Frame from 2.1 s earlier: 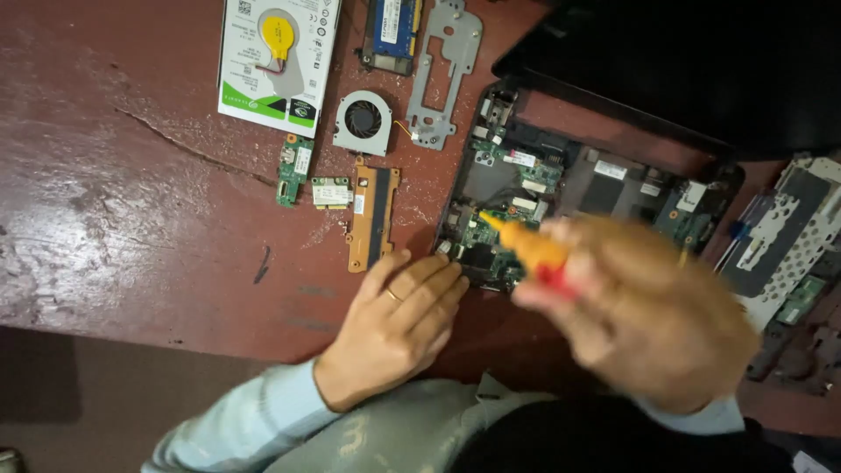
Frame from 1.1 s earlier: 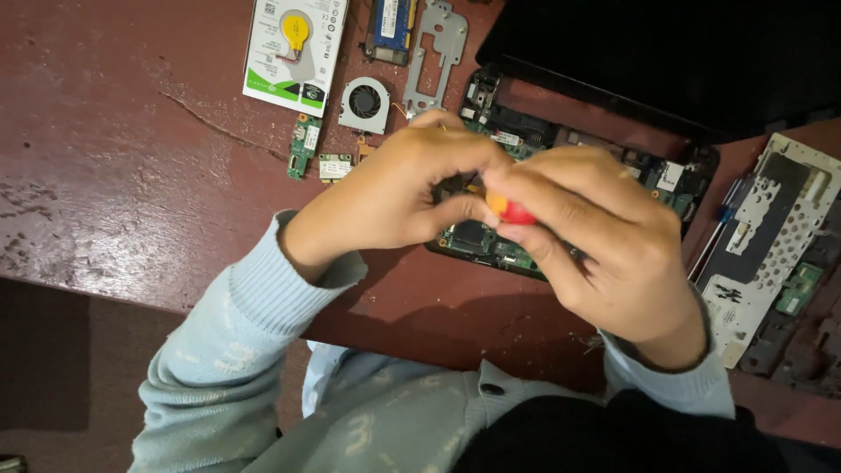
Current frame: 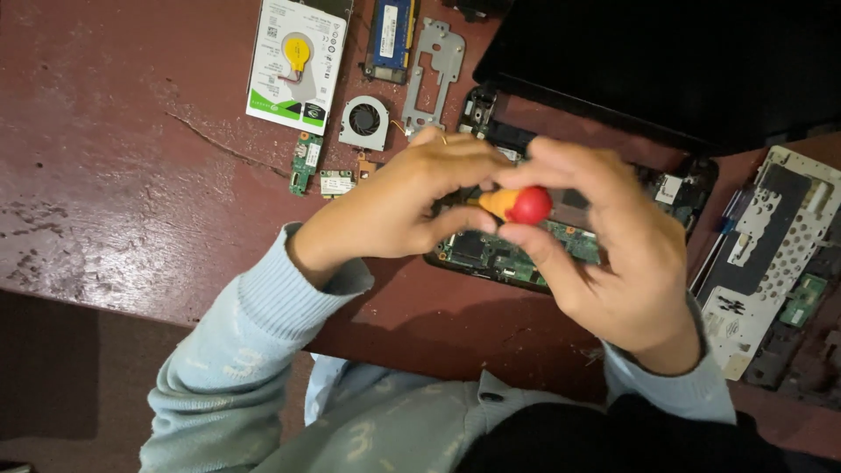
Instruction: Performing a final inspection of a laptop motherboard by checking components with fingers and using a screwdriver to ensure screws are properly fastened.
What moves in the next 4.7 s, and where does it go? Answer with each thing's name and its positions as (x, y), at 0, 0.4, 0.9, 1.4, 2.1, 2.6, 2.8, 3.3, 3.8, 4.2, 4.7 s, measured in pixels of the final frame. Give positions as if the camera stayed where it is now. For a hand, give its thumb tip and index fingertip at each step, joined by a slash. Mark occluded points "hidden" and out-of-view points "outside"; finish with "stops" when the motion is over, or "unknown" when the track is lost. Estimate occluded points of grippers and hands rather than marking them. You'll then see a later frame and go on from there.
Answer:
yellow and red screwdriver: (503, 204) (506, 200) (495, 204) (506, 209) (569, 235) (617, 242) (632, 240) (574, 271) (558, 277) (552, 282) (536, 289)
left hand: (503, 235)/(511, 199) (491, 215)/(512, 210) (500, 237)/(485, 195) (483, 225)/(492, 182) (463, 209)/(456, 197) (471, 196)/(456, 204) (450, 197)/(435, 196) (385, 183)/(393, 195) (392, 252)/(365, 189) (376, 240)/(371, 193) (412, 275)/(406, 212)
right hand: (502, 226)/(540, 142) (519, 215)/(518, 162) (470, 263)/(493, 173) (485, 214)/(519, 159) (571, 243)/(605, 210) (627, 249)/(676, 219) (649, 245)/(698, 214) (596, 284)/(651, 263) (578, 293)/(630, 269) (571, 295)/(624, 275) (543, 304)/(594, 282)

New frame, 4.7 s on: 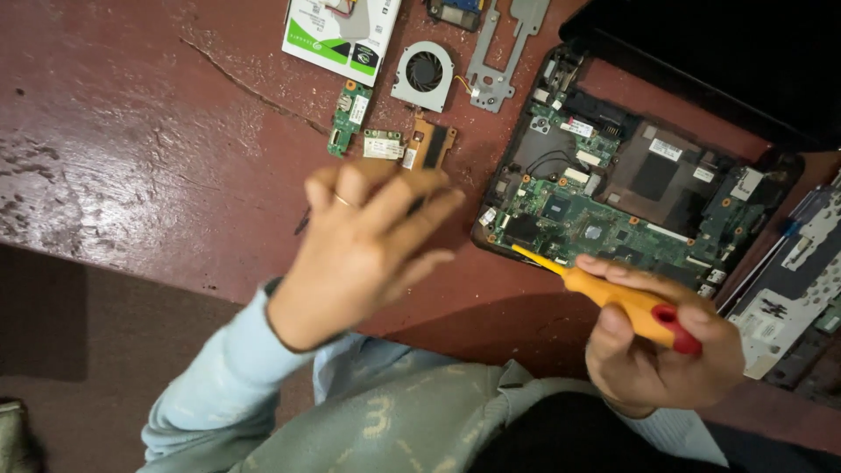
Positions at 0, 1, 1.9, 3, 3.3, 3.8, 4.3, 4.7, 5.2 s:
yellow and red screwdriver: (607, 294) hidden (558, 319) (558, 331) (558, 334) (546, 307) (538, 308) (534, 307) (545, 300)
left hand: (454, 260)/(457, 191) (493, 277)/(539, 274) (502, 238)/(512, 221) (452, 259)/(447, 251) (548, 346)/(597, 258) (527, 322)/(572, 310) (524, 318)/(529, 292) (528, 323)/(518, 294) (522, 312)/(547, 288)
right hand: (606, 308)/(692, 299) (550, 340)/(512, 322) (539, 358)/(545, 336) (535, 353)/(512, 323) (555, 361)/(568, 340) (525, 330)/(566, 291) (538, 387)/(560, 318) (523, 355)/(554, 295) (528, 330)/(549, 288)

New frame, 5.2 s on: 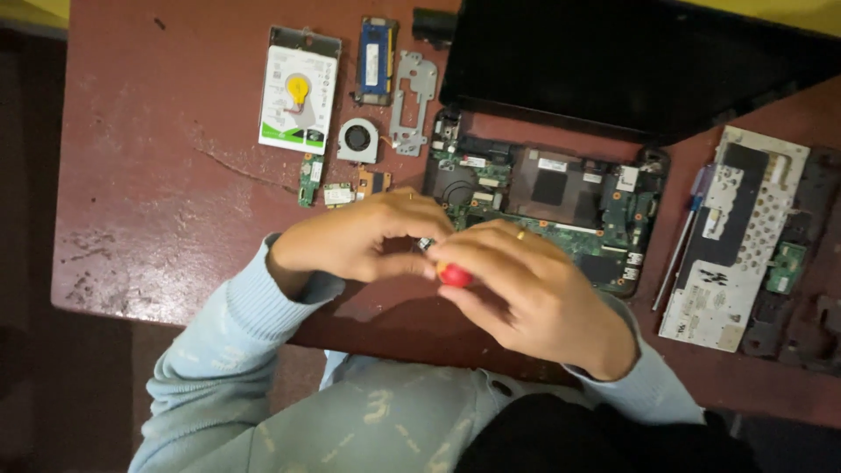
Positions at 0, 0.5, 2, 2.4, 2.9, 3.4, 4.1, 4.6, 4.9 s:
yellow and red screwdriver: (447, 269) (449, 276) (552, 270) (551, 273) (494, 277) (502, 278) (500, 277) (490, 279) (485, 281)
left hand: (437, 284)/(455, 265) (444, 289)/(446, 273) (439, 250)/(431, 258) (437, 242)/(422, 255) (427, 270)/(419, 252) (430, 266)/(420, 252) (433, 263)/(423, 250) (430, 264)/(422, 251) (428, 257)/(421, 252)
right hand: (438, 293)/(435, 254) (431, 310)/(433, 250) (565, 263)/(592, 262) (566, 277)/(594, 264) (492, 275)/(519, 272) (502, 278)/(530, 274) (500, 276)/(526, 274) (486, 281)/(509, 280) (478, 283)/(499, 279)

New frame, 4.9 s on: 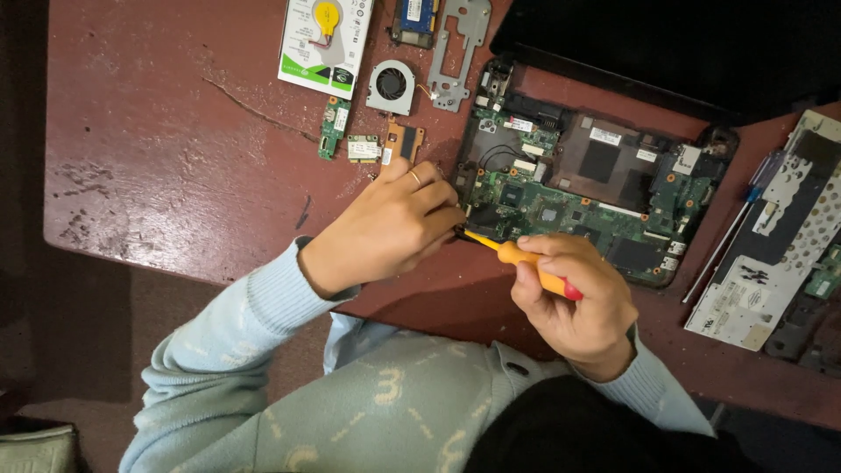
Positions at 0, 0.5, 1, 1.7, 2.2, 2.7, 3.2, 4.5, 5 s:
yellow and red screwdriver: (523, 260) (472, 274) (480, 246) (516, 248) (551, 245) (665, 213) (627, 152) (590, 120) (597, 110)
left hand: (457, 227)/(450, 221) (439, 239)/(469, 270) (483, 277)/(490, 234) (440, 239)/(461, 206) (454, 210)/(451, 212) (435, 156)/(430, 151) (436, 157)/(438, 137) (582, 145)/(585, 110) (599, 156)/(596, 117)
right hand: (514, 262)/(540, 260) (486, 280)/(444, 269) (464, 293)/(475, 215) (503, 262)/(521, 225) (554, 271)/(553, 227) (678, 218)/(704, 197) (626, 163)/(664, 133) (587, 142)/(585, 97) (574, 148)/(620, 74)

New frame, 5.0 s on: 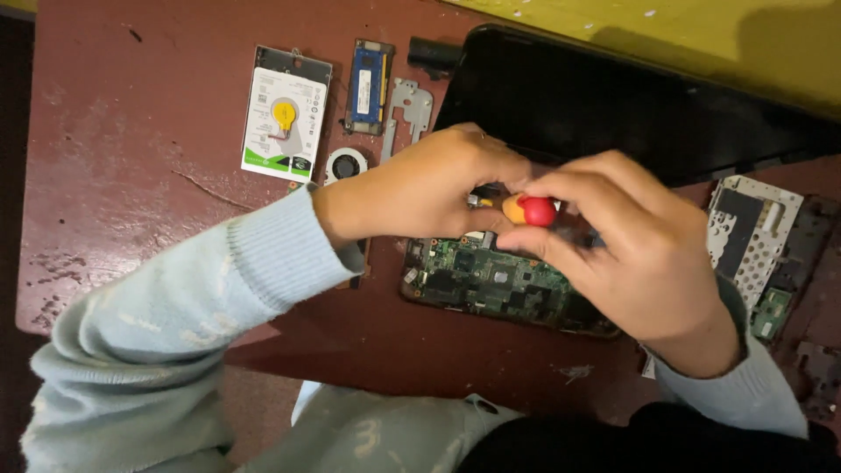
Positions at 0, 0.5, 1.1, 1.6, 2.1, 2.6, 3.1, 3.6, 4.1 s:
yellow and red screwdriver: (518, 209) (518, 212) (519, 194) (523, 195) (516, 196) (552, 204) (566, 210) (568, 220) (568, 232)
left hand: (527, 244)/(521, 211) (508, 229)/(531, 212) (523, 245)/(528, 194) (503, 220)/(522, 209) (508, 251)/(508, 192) (470, 217)/(478, 200) (398, 228)/(388, 226) (389, 227)/(392, 228) (408, 235)/(407, 220)
right hand: (498, 245)/(528, 186) (535, 226)/(508, 213) (509, 213)/(529, 173) (529, 216)/(520, 159) (494, 218)/(517, 167) (541, 210)/(568, 172) (563, 210)/(596, 175) (568, 218)/(595, 184) (568, 224)/(592, 201)

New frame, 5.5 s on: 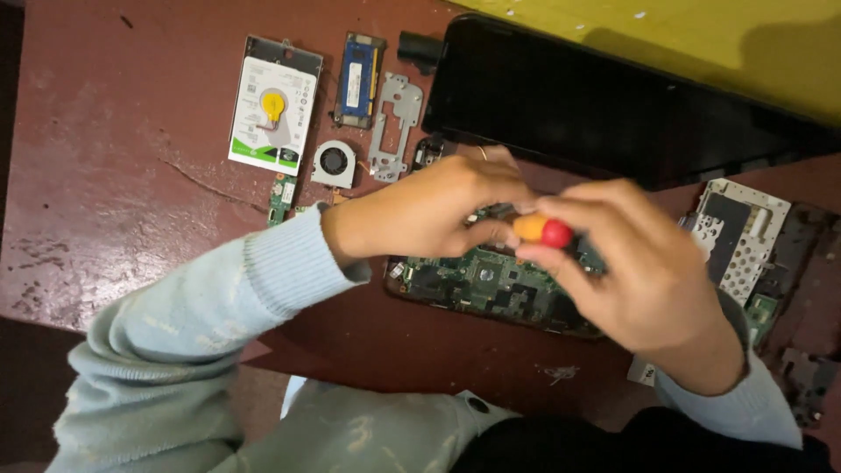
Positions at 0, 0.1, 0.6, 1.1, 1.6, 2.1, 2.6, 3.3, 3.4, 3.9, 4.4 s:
yellow and red screwdriver: (530, 229) (526, 231) (528, 241) (524, 226) (525, 230) (524, 229) (522, 220) (539, 239) (526, 241) (529, 235) (702, 336)
left hand: (519, 255)/(535, 226) (512, 268)/(538, 225) (513, 265)/(528, 239) (525, 267)/(538, 225) (519, 262)/(535, 236) (514, 264)/(537, 230) (510, 253)/(518, 219) (446, 237)/(465, 207) (441, 236)/(456, 211) (380, 217)/(378, 222) (382, 237)/(388, 219)
right hand: (522, 261)/(546, 208) (538, 256)/(529, 209) (515, 288)/(511, 209) (532, 250)/(533, 215) (517, 286)/(544, 184) (532, 249)/(522, 218) (499, 279)/(539, 156) (521, 244)/(548, 208) (511, 253)/(535, 210) (523, 267)/(519, 210) (739, 352)/(758, 336)

